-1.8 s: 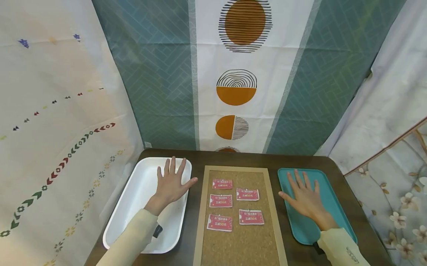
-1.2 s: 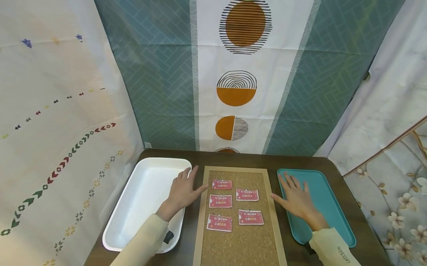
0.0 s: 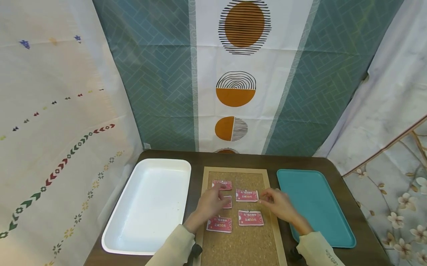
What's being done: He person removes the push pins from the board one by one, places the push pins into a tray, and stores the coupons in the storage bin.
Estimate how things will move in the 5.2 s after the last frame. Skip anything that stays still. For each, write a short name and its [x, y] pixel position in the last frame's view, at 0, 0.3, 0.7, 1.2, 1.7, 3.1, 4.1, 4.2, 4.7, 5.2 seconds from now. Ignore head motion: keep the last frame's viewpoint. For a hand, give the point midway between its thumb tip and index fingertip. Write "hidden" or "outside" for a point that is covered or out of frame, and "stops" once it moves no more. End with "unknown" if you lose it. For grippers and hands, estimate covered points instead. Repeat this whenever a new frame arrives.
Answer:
left hand: [226, 193] [229, 196] [235, 203] [240, 209] [242, 214] stops
right hand: [258, 200] [255, 201] [249, 205] [247, 211] stops

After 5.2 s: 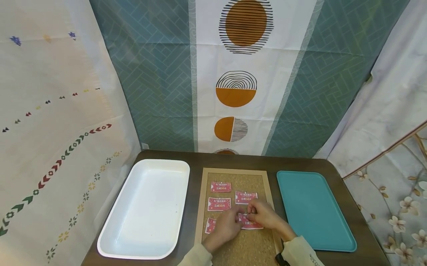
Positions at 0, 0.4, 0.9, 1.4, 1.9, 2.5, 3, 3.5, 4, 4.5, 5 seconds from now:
pink coupon: [250, 222] [250, 223] [250, 222] [250, 222] [249, 220] [241, 213] [232, 201] [221, 194] [212, 190] [201, 187] [190, 184]
small metal push pin: [248, 215] [247, 215] [248, 215] [249, 214] [250, 211] [258, 204] [264, 201] [269, 201] [274, 201] [278, 201] [281, 201]
left hand: [242, 219] [242, 219] [242, 220] [241, 219] [241, 217] [233, 208] [224, 198] [214, 190] [204, 188] [192, 185] [180, 184]
right hand: [246, 216] [247, 216] [247, 214] [247, 215] [249, 213] [255, 206] [262, 202] [268, 203] [273, 201] [276, 202] [279, 202]

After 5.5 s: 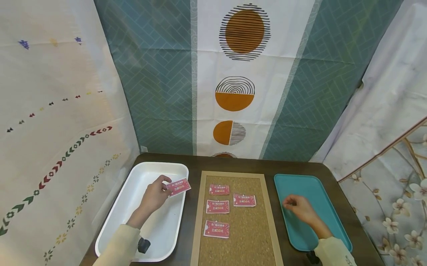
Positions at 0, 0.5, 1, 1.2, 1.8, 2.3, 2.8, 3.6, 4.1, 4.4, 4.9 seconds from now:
pink coupon: [178, 188] [167, 192] [165, 198] [165, 201] stops
small metal push pin: [283, 205] [287, 206] [290, 208] stops
left hand: [168, 187] [158, 191] [155, 195] [154, 197] [151, 199] [160, 190] [174, 186] [200, 184] [209, 187] [215, 190] [219, 194]
right hand: [282, 206] [286, 207] [288, 208] [289, 210] [289, 211] [286, 206] [278, 203] [264, 199] [259, 199] [256, 198] [252, 196]

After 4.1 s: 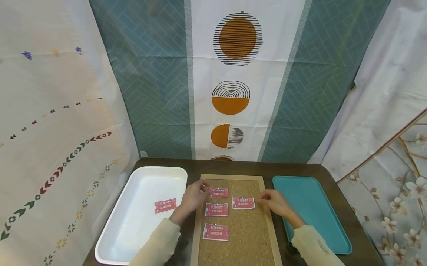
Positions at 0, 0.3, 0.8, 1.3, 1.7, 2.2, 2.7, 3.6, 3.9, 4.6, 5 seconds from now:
left hand: [208, 190] [213, 193] [217, 196] [224, 200] [227, 201] [230, 200] [231, 198] [234, 199] stops
right hand: [258, 201] [254, 200] [251, 198] [246, 197] [244, 195] [243, 195] [241, 197] stops

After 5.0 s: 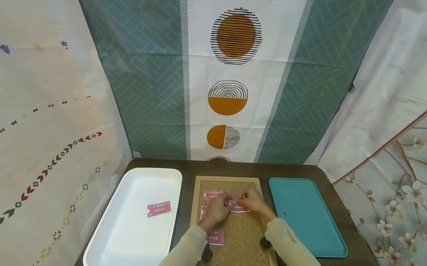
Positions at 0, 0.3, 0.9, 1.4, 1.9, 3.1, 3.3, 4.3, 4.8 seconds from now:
pink coupon: [239, 206] [239, 206] [239, 206] [239, 206] [239, 206] [239, 206] [237, 205] [225, 195] [220, 192]
small metal push pin: [238, 200] [238, 200] [238, 200] [238, 200] [238, 200] [240, 198] [242, 198] [253, 202] [257, 203]
left hand: [230, 204] [230, 204] [230, 204] [230, 204] [230, 204] [230, 203] [229, 201] [216, 191] [211, 189]
right hand: [237, 201] [237, 201] [237, 202] [237, 202] [236, 201] [238, 199] [240, 199] [252, 203] [256, 204]

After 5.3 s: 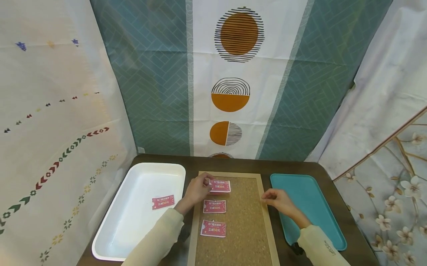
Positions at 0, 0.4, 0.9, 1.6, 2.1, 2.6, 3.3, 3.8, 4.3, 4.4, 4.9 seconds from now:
pink coupon: [220, 186] [216, 184] [211, 182] [200, 180] [192, 181] [188, 182] [179, 184] [174, 186] [169, 189] [168, 191] [165, 197]
small metal push pin: [262, 199] [267, 199] [274, 202] [277, 202] [281, 203] [283, 205] [287, 206] [289, 208] stops
left hand: [211, 183] [207, 181] [202, 179] [192, 178] [183, 178] [177, 180] [168, 182] [163, 186] [159, 190] [157, 191] [154, 196]
right hand: [261, 200] [266, 200] [272, 203] [276, 203] [279, 204] [281, 206] [285, 207] [287, 209] stops

